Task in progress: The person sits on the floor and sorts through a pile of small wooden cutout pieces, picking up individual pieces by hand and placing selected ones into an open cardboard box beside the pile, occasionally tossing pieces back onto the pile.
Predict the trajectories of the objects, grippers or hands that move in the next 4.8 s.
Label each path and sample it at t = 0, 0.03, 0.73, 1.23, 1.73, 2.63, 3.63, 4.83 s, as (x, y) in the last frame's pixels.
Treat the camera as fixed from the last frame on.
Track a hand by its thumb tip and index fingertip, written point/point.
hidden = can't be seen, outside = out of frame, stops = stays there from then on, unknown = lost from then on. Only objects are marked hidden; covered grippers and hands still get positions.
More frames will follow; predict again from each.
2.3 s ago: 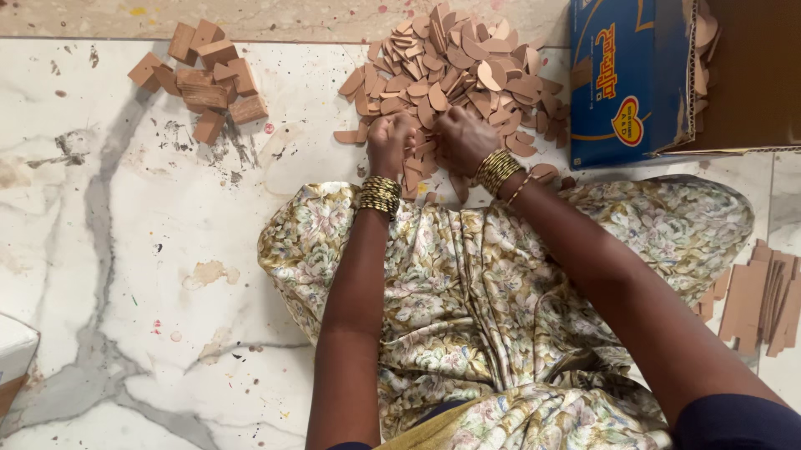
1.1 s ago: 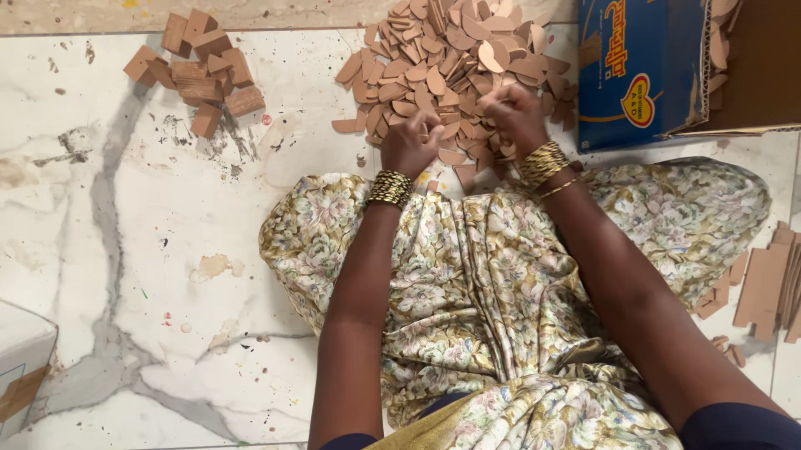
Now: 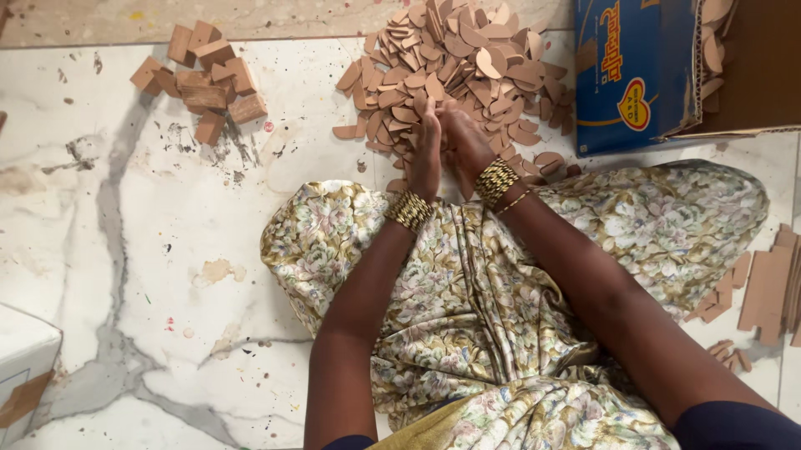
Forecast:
left hand: (425, 116)/(433, 100) (425, 119)/(431, 99) (377, 104)/(381, 102) (411, 182)/(361, 134) (429, 156)/(428, 136) (373, 177)/(348, 142) (407, 139)/(397, 119) (467, 87)/(463, 87)

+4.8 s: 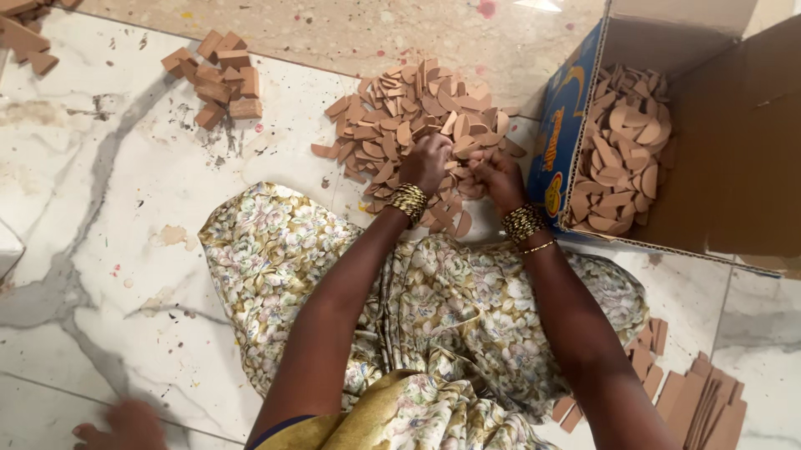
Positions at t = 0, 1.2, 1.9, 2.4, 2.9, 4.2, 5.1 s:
handful of small wooden cutouts: (482, 160) (465, 176) (478, 170) (485, 161) (456, 171) hidden hidden
left hand: (449, 145)/(447, 145) (418, 108)/(416, 88) (414, 159)/(418, 152) (437, 155)/(430, 146) (448, 160)/(453, 151) (413, 142)/(419, 143) (425, 187)/(415, 185)
right hand: (474, 159)/(469, 155) (466, 175)/(460, 174) (482, 155)/(473, 151) (482, 152)/(479, 147) (460, 156)/(450, 166) (443, 170)/(455, 162) (455, 186)/(458, 179)

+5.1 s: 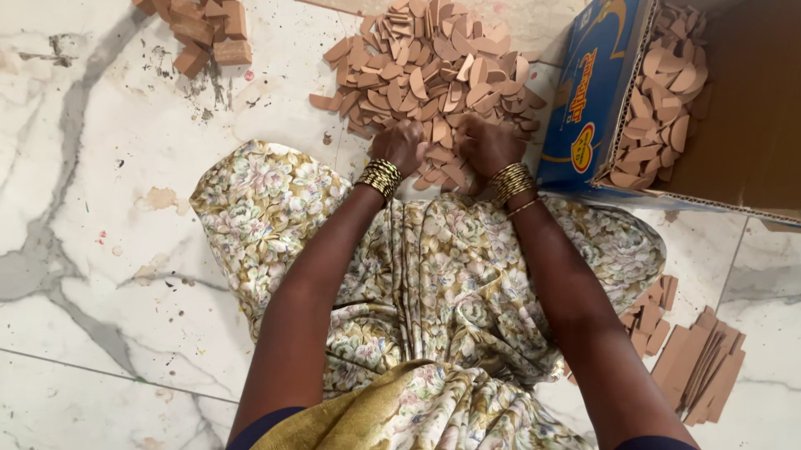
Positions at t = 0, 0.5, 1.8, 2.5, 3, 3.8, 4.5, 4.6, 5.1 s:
left hand: (429, 143)/(419, 141) (407, 97)/(435, 111) (383, 126)/(345, 97) (414, 148)/(413, 117) (420, 149)/(420, 136) (444, 163)/(440, 152) (447, 158)/(444, 147) (440, 145)/(434, 137) (432, 141)/(426, 134)
right hand: (461, 143)/(465, 134) (470, 113)/(449, 127) (548, 94)/(533, 79) (463, 157)/(462, 154) (473, 157)/(474, 147) (499, 128)/(500, 122) (523, 116)/(519, 122) (511, 116)/(510, 119) (468, 142)/(477, 146)

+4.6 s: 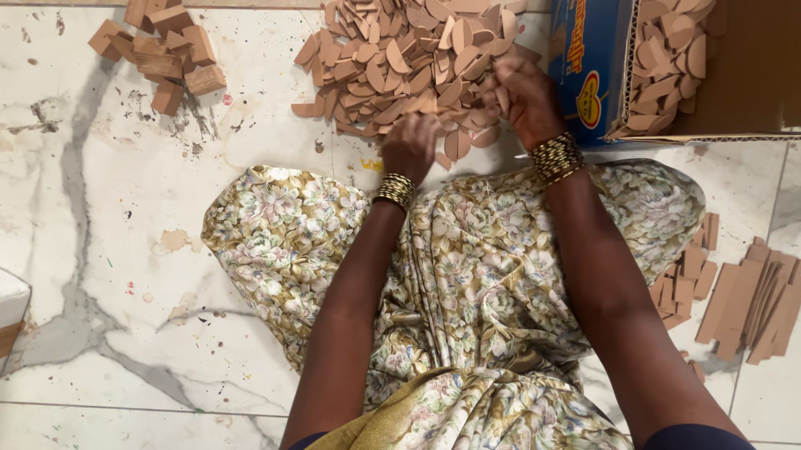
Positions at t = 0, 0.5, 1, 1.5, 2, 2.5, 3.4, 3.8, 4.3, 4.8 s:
handful of small wooden cutouts: (501, 94) (498, 102) (495, 110) (493, 117) hidden hidden hidden (437, 110) (469, 65) hidden
left hand: (436, 123)/(429, 117) (427, 122)/(419, 116) (437, 135)/(432, 114) (426, 126)/(420, 124) (441, 138)/(438, 123) (406, 117)/(402, 112) (427, 113)/(421, 106) (420, 95)/(407, 71) (369, 84)/(390, 53) (389, 91)/(365, 74)
right hand: (505, 78)/(504, 81) (465, 114)/(475, 116) (471, 125)/(470, 115) (487, 100)/(490, 97) (473, 109)/(478, 110) (471, 120)/(474, 113) (483, 128)/(486, 121) (429, 116)/(429, 99) (473, 67)/(474, 67) unknown

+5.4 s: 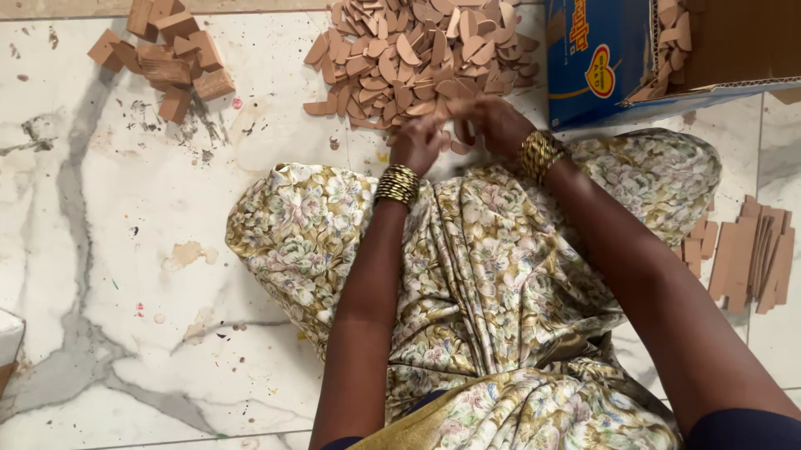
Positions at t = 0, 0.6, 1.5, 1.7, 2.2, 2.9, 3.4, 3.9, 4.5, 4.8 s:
handful of small wooden cutouts: hidden hidden (489, 95) (491, 106) (477, 106) (478, 100) (467, 107) stops
left hand: (443, 133)/(438, 130) (411, 109)/(398, 95) (402, 111)/(392, 91) (406, 113)/(399, 95) (384, 56)/(382, 41) (426, 51)/(417, 36) (401, 64)/(409, 57) (359, 88)/(349, 78) (345, 47)/(334, 39) (397, 48)/(388, 51)
right hand: (472, 126)/(463, 128) (456, 85)/(462, 77) (485, 93)/(487, 87) (483, 86)/(475, 87) (468, 88)/(456, 90) (485, 63)/(461, 81) (460, 94)/(451, 89) (459, 103)/(447, 88) (457, 109)/(447, 93) (461, 86)/(446, 85)

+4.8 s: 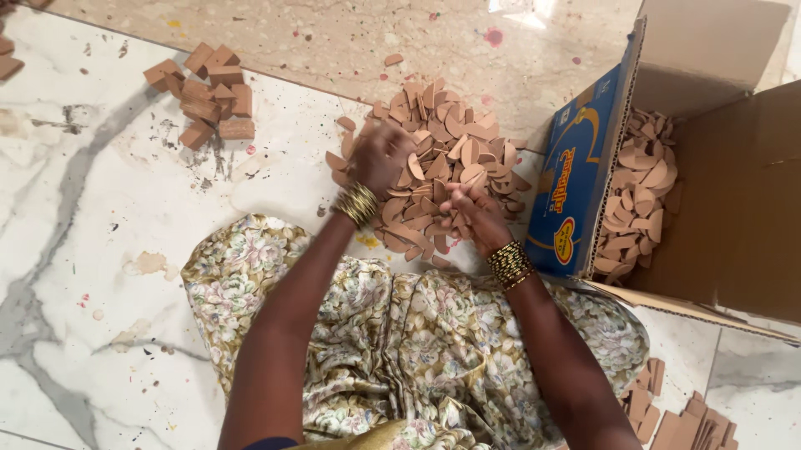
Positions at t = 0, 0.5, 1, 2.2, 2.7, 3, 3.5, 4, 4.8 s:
handful of small wooden cutouts: (457, 214) (461, 215) (455, 226) (465, 184) hidden hidden hidden hidden hidden
left hand: (413, 144)/(405, 143) (352, 125)/(357, 111) (377, 107)/(374, 101) (458, 207)/(468, 181) (636, 193)/(674, 127) (490, 176)/(489, 131) (388, 193)/(384, 168) (386, 186)/(380, 165) (371, 167)/(367, 161)
right hand: (458, 195)/(447, 188) (457, 200)/(451, 196) (447, 212)/(443, 206) (462, 188)/(461, 178) (728, 156)/(724, 147) (603, 183)/(593, 181) (448, 202)/(452, 178) (429, 193)/(425, 177) (416, 184)/(416, 173)

